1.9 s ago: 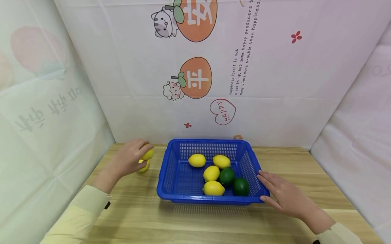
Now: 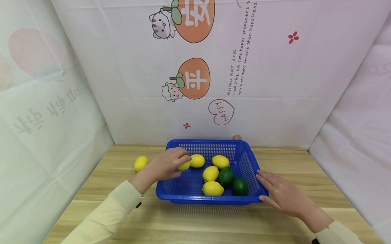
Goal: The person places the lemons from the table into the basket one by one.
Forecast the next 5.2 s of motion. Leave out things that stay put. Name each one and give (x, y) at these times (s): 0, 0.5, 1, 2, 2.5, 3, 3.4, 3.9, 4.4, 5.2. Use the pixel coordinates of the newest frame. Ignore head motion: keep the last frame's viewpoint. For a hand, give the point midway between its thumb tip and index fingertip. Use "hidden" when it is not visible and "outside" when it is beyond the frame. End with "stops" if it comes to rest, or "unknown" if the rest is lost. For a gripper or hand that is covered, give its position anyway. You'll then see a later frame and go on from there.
yellow lemon: (183, 163) (185, 164) (186, 165) (186, 165) (187, 168) (186, 172) stops
left hand: (190, 165) (192, 167) (193, 167) (192, 168) (191, 166) (188, 165) (184, 162) (172, 154) (160, 151) (152, 158)

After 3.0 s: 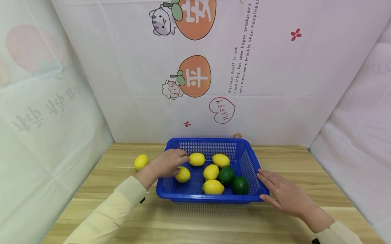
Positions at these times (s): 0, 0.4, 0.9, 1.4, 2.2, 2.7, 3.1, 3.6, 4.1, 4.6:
left hand: (189, 164) (185, 161) (172, 152) (160, 149) (152, 157) (151, 160) stops

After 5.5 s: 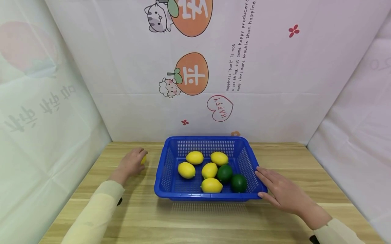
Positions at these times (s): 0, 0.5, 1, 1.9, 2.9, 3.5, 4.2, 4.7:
yellow lemon: (141, 159) (142, 157) (142, 154) (145, 147) (163, 150) (172, 156) (179, 164) (182, 168)
left hand: (149, 159) (150, 157) (150, 154) (153, 148) (171, 152) (180, 159) (187, 166) (191, 170)

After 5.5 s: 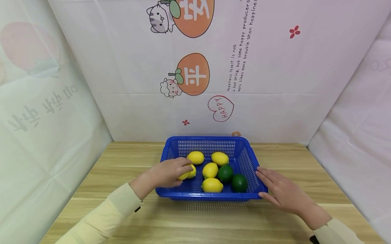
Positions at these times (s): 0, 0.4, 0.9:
yellow lemon: (183, 173) (183, 175) (182, 186)

